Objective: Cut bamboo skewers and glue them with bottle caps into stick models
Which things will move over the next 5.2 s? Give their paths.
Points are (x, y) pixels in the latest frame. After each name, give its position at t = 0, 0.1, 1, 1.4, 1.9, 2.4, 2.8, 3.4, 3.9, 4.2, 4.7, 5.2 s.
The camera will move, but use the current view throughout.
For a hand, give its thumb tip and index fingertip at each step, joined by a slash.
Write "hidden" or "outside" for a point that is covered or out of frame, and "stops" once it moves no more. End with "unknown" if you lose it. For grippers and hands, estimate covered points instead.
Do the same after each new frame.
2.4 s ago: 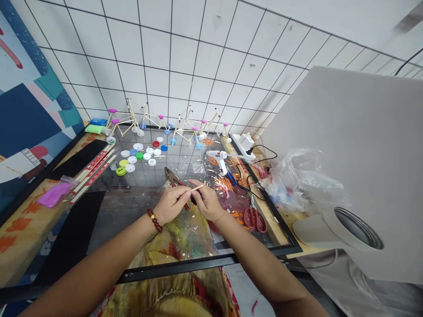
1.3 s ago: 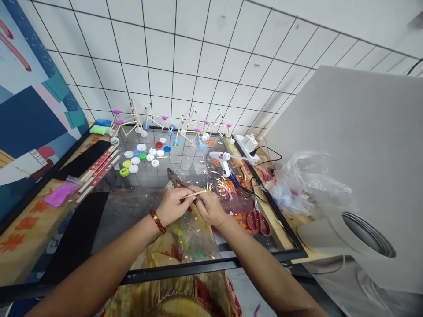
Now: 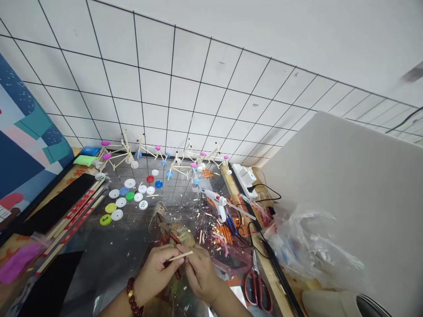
red-handled pliers: (171, 234) (171, 234) (171, 234) (171, 234) (171, 234) (171, 234) (171, 234) (171, 234) (170, 239) (182, 236) (185, 246) (188, 253)
bamboo stick: (181, 256) (180, 256) (181, 254) (181, 254) (181, 255) (185, 255) (181, 241) (186, 249) (157, 235) (153, 235) (157, 239) (160, 234)
left hand: (182, 257)/(178, 270) (182, 257)/(179, 270) (182, 255)/(177, 269) (183, 256)/(179, 269) (183, 258)/(180, 269) (179, 261)/(189, 256) (173, 244)/(173, 244) (178, 258)/(184, 253) (161, 230)/(164, 227) (159, 230)/(161, 227) (161, 232)/(164, 230) (165, 231)/(167, 237)
right hand: (188, 264)/(177, 246) (187, 263)/(176, 245) (187, 261)/(176, 245) (186, 261)/(176, 247) (186, 262)/(176, 248) (186, 264)/(182, 257) (202, 239)/(195, 237) (195, 246)/(191, 243) (177, 259)/(177, 245) (185, 260)/(187, 259) (191, 279)/(184, 261) (191, 284)/(184, 266)

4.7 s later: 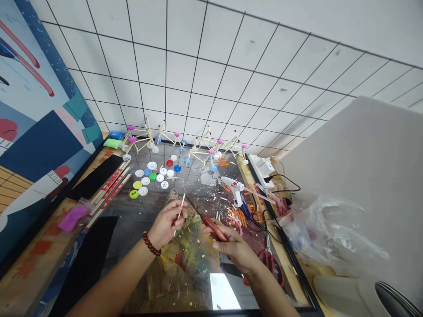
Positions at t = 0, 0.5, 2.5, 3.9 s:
red-handled pliers: (206, 219) (208, 225) (216, 229) (209, 235)
bamboo stick: (180, 211) (183, 208) (184, 203) (194, 209)
left hand: (185, 206)/(186, 205) (188, 206)/(188, 212) (188, 207)/(190, 209) (194, 215)/(191, 227)
right hand: (213, 245)/(205, 231) (212, 250)/(205, 236) (223, 260)/(212, 242) (215, 255)/(202, 236)

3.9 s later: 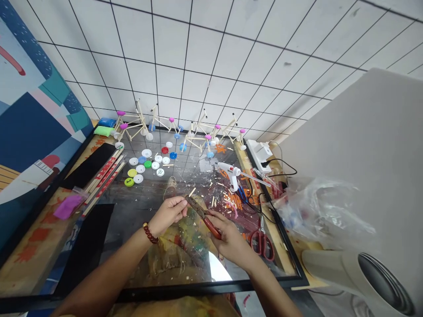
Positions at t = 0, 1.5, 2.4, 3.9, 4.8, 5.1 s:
red-handled pliers: (205, 218) (203, 220) (200, 222) (204, 211) stops
bamboo stick: (190, 195) (182, 193) (179, 192) (183, 191) stops
left hand: (189, 201)/(187, 212) (186, 197)/(189, 201) (186, 198)/(188, 201) (185, 195)/(187, 196) stops
right hand: (211, 236)/(198, 220) (213, 238)/(212, 240) (210, 243)/(207, 244) (208, 230)/(204, 229) (204, 228)/(201, 223) (205, 229)/(201, 224)

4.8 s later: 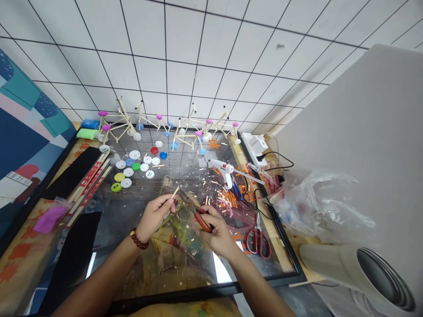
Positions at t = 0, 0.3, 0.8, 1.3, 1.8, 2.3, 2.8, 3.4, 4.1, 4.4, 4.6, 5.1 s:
red-handled pliers: (197, 212) (197, 211) (197, 212) (196, 213) (198, 216) (199, 220) (199, 220) (199, 220) (200, 222) (200, 221) (200, 220) (198, 214)
bamboo stick: (174, 194) (174, 193) (174, 193) (172, 192) (174, 195) (178, 200) (180, 200) (179, 200) (181, 199) (182, 199) (182, 199) (178, 196)
left hand: (174, 199)/(178, 197) (174, 199)/(178, 198) (174, 199)/(177, 198) (173, 198)/(177, 197) (175, 201)/(179, 201) (180, 204)/(178, 219) (180, 206)/(179, 221) (179, 209)/(179, 218) (181, 208)/(182, 216) (179, 205)/(182, 214) (180, 206)/(182, 215) (176, 205)/(178, 213)
right hand: (196, 231)/(193, 226) (197, 232)/(193, 227) (198, 232)/(193, 227) (198, 233)/(193, 230) (201, 239)/(200, 234) (200, 240)/(197, 233) (201, 240)/(198, 236) (203, 239)/(199, 237) (205, 240)/(199, 238) (207, 236)/(200, 235) (205, 234)/(202, 219) (204, 226)/(198, 216)

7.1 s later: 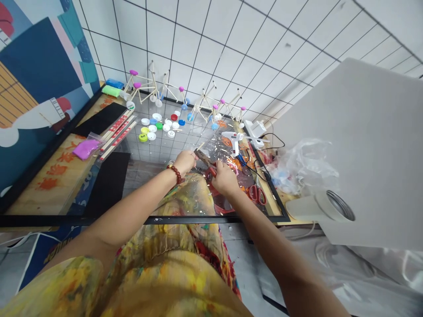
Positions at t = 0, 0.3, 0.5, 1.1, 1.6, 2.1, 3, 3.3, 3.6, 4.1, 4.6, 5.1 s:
red-handled pliers: (208, 163) (212, 160) (213, 158) (204, 164) (225, 146) (228, 145) (224, 148) (224, 148) (221, 149) (237, 149) (225, 149) (223, 150)
bamboo stick: (199, 147) (203, 142) (203, 141) (192, 142) (202, 155) (206, 165) (206, 168) (206, 167) (207, 169) (215, 154) (207, 156) (202, 151)
short bamboo piece: hidden hidden hidden hidden hidden hidden hidden hidden (197, 173) (198, 151) stops
left hand: (197, 158)/(197, 161) (198, 151)/(200, 157) (197, 149)/(198, 155) (200, 145)/(196, 149) (207, 158)/(203, 164) (212, 161)/(212, 169) (214, 165)/(212, 170) (214, 164)/(212, 169) (216, 165)/(213, 172) (212, 158)/(207, 157) (210, 151)/(204, 154) (210, 151)/(205, 155)
right hand: (214, 173)/(214, 167) (217, 175)/(215, 171) (218, 177)/(214, 171) (221, 176)/(196, 176) (216, 159)/(217, 149) (215, 159)/(219, 149) (213, 163)/(214, 151) (213, 164)/(215, 152) (212, 164)/(214, 153) (224, 154)/(229, 148) (212, 159)/(217, 153) (210, 159)/(215, 153)

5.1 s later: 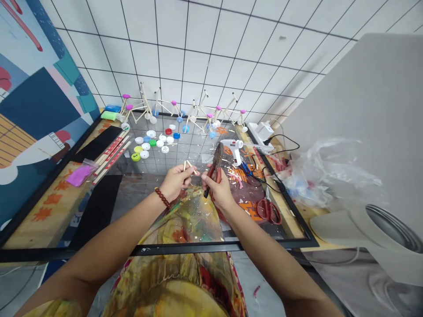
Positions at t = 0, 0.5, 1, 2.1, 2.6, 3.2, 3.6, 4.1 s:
red-handled pliers: (216, 163) (216, 163) (213, 165) (204, 169) (205, 170) (202, 175) (201, 175) (200, 178)
bamboo stick: (192, 167) (181, 167) (175, 162) (193, 169) (182, 159) (182, 161) (179, 169) (178, 170)
short bamboo piece: (184, 166) (174, 167) hidden hidden hidden hidden hidden hidden
left hand: (198, 168)/(197, 171) (181, 170)/(177, 171) (178, 158)/(180, 159) (195, 172)/(191, 168) (186, 162)/(186, 162) (186, 159)/(186, 164) (185, 163)/(186, 167) (185, 165)/(185, 170)
right hand: (202, 175)/(209, 167) (203, 176)/(209, 167) (212, 185)/(213, 174) (206, 188)/(198, 178) (208, 189)/(200, 175) (210, 194)/(197, 178) (209, 195)/(195, 180) (208, 199)/(194, 185)

